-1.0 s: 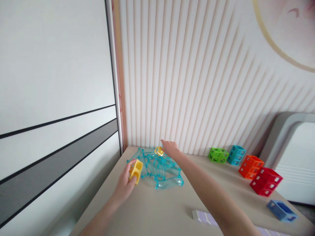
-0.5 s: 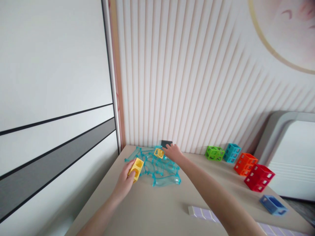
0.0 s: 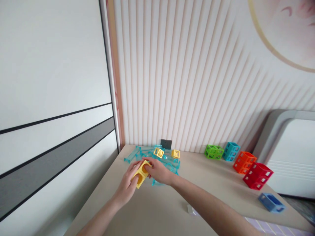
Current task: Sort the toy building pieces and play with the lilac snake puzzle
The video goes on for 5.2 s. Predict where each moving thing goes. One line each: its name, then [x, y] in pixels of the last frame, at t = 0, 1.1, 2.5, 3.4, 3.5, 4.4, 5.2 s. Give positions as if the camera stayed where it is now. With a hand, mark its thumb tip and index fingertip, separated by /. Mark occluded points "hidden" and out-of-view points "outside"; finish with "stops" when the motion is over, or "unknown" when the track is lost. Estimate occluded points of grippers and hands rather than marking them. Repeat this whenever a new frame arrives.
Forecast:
yellow cube block: [139, 179] [131, 180] stops
yellow cube block: [145, 167] [156, 163] stops
orange cube block: [249, 157] [248, 157] [160, 165] [156, 170] [155, 170] [149, 147] [147, 147]
orange cube block: [245, 163] [244, 163] [174, 164] [167, 170] [167, 171] [174, 166] [173, 167]
orange cube block: [240, 168] [241, 169] [184, 163] [178, 170] [178, 170] [184, 169] [183, 170]
red cube block: [263, 170] [258, 179] [160, 182] [159, 185] [159, 186] hidden hidden
red cube block: [258, 176] [254, 182] [169, 181] [167, 185] [167, 185] [170, 179] [170, 180]
red cube block: [252, 182] [250, 184] [179, 179] [177, 182] [177, 182] [180, 182] [181, 182]
left hand: [136, 175]/[143, 162] [146, 174]/[146, 170] [161, 162]/[159, 158] [155, 165]/[152, 162] [154, 166]/[152, 163] [151, 147]/[149, 139] [148, 158]/[149, 153]
right hand: [145, 164]/[142, 157] [245, 161]/[248, 157] [178, 164]/[175, 164] [168, 175]/[171, 168] [168, 177]/[171, 169] [175, 170]/[173, 169] [173, 171]/[173, 171]

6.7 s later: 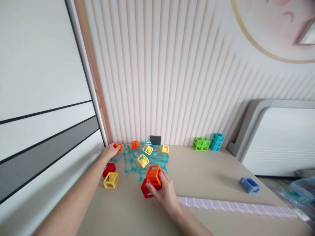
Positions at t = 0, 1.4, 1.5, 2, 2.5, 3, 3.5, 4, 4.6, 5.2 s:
orange cube block: [154, 174] [159, 157] [159, 155] [157, 153] [156, 156] stops
red cube block: [148, 189] [133, 191] [133, 191] [132, 189] [132, 192] [131, 190] [132, 183] [129, 185] stops
red cube block: [157, 186] [162, 163] [162, 161] [163, 162] [153, 139] [156, 147] stops
green cube block: [198, 141] [198, 141] [198, 141] [198, 141] [198, 141] [198, 141] [192, 143] [158, 155] [156, 165] [141, 154]
green cube block: [197, 146] [197, 146] [197, 146] [197, 146] [197, 146] [194, 147] [191, 149] [159, 168] [157, 180] [143, 174]
green cube block: [206, 142] [206, 142] [206, 142] [206, 142] [206, 142] [206, 142] [199, 141] [167, 154] [168, 166] [165, 161]
green cube block: [204, 147] [204, 147] [204, 147] [204, 147] [204, 147] [204, 147] [188, 156] [169, 167] [168, 181] [166, 177]
left hand: [120, 146]/[118, 145] [136, 191]/[141, 179] [135, 189]/[139, 182] [133, 190]/[136, 183] [132, 197]/[138, 187] [127, 195]/[136, 187] [129, 187]/[139, 180] [157, 155]/[163, 156] [157, 167]/[157, 160] [140, 158]/[138, 150]
right hand: [149, 183]/[152, 181] [157, 163]/[160, 163] [158, 160]/[162, 160] [156, 157]/[158, 153] [150, 141]/[151, 137] [183, 134]/[181, 132] [194, 145]/[194, 143] [170, 174]/[171, 170] [168, 171]/[170, 158] [166, 167]/[171, 154]

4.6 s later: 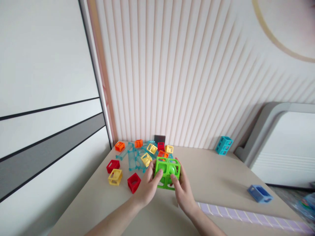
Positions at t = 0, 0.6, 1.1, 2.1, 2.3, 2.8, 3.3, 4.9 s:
green cube block: [162, 166] [146, 154] [135, 144] [136, 152] stops
green cube block: [162, 181] [147, 174] hidden hidden hidden hidden [129, 156] [129, 156]
green cube block: [174, 168] [171, 162] [159, 162] [163, 157] [164, 156] [165, 155] [166, 155] [154, 140]
green cube block: [172, 183] [170, 178] [169, 176] [167, 171] stops
left hand: [162, 168]/[161, 161] [145, 157]/[142, 149] [134, 146]/[134, 141] [133, 153]/[134, 148] [131, 152]/[136, 144] [137, 151]/[134, 146] [170, 182]/[171, 171] [162, 184]/[174, 171]
right hand: [173, 173]/[175, 159] [171, 169]/[177, 155] [158, 169]/[161, 158] [160, 162]/[158, 160] [162, 160]/[159, 159] [162, 159]/[161, 158] [163, 156]/[161, 156] [243, 178]/[245, 173]

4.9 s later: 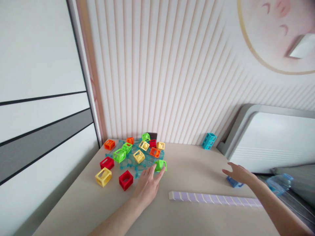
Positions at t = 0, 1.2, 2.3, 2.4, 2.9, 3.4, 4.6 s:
blue cube block: [235, 182] [108, 164] [98, 170] stops
teal cube block: [207, 146] [207, 146] [200, 142] [195, 138] [144, 181] [101, 148] [110, 150]
teal cube block: [209, 141] [209, 141] [205, 139] [201, 136] [156, 168] [174, 153] [149, 188]
teal cube block: [211, 136] [211, 136] [209, 136] [207, 133] [166, 155] [182, 146] [158, 172]
left hand: [154, 178]/[165, 166] [112, 166]/[110, 153] [98, 172]/[92, 161] [100, 170]/[92, 157] [144, 187]/[142, 163] [103, 149]/[100, 139] [152, 186]/[155, 168]
right hand: [224, 168]/[225, 164] [163, 161]/[160, 153] [204, 139]/[210, 136] [201, 136]/[208, 133] [162, 166]/[161, 155] [179, 146]/[178, 147] [157, 175]/[158, 176]

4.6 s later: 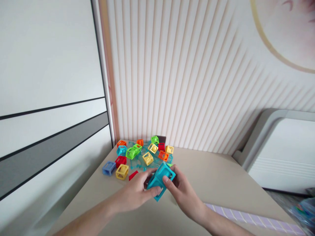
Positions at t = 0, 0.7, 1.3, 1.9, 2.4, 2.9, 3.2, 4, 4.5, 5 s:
teal cube block: [157, 187] [138, 158] [141, 160] stops
teal cube block: [165, 174] [172, 139] [169, 140] stops
lilac snake puzzle: [236, 216] [236, 216] [236, 216] [236, 211] [226, 175] [196, 135] [171, 129] [178, 125] [203, 121] [181, 126]
left hand: [160, 187]/[163, 170] [139, 160]/[139, 152] [140, 162]/[139, 151] [176, 206]/[179, 188] [158, 159]/[161, 160] [158, 139]/[159, 141] [162, 140]/[161, 143] [161, 141]/[158, 146] [165, 145]/[162, 139] [162, 142]/[160, 140]
right hand: [165, 177]/[166, 179] [170, 140]/[171, 137] [175, 146]/[174, 140] [201, 202]/[196, 199] [178, 165]/[174, 164] [175, 147]/[173, 150] [177, 149]/[173, 153] [166, 149]/[169, 136] [171, 147]/[171, 143] [164, 152]/[163, 148]

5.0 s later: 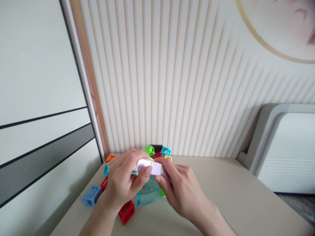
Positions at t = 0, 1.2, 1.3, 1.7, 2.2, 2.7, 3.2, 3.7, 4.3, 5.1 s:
lilac snake puzzle: [155, 168] [160, 154] [160, 152] [161, 155] [160, 149] [158, 154] [161, 156] [160, 146] [157, 153] [158, 151]
left hand: [149, 164]/[147, 159] [140, 142]/[143, 153] [136, 141]/[141, 149] [151, 162]/[147, 164] [155, 155]/[155, 150] [156, 156]/[152, 161] [156, 157]/[155, 152] [151, 150]/[150, 151] [145, 141]/[149, 153] [140, 141]/[145, 142]
right hand: [155, 176]/[155, 167] [163, 161]/[161, 146] [166, 159]/[163, 147] [165, 161]/[163, 149] [168, 158]/[163, 148] [164, 163]/[162, 147] [164, 162]/[160, 148] [162, 158]/[163, 161] [159, 160]/[159, 152] [168, 155]/[165, 148]

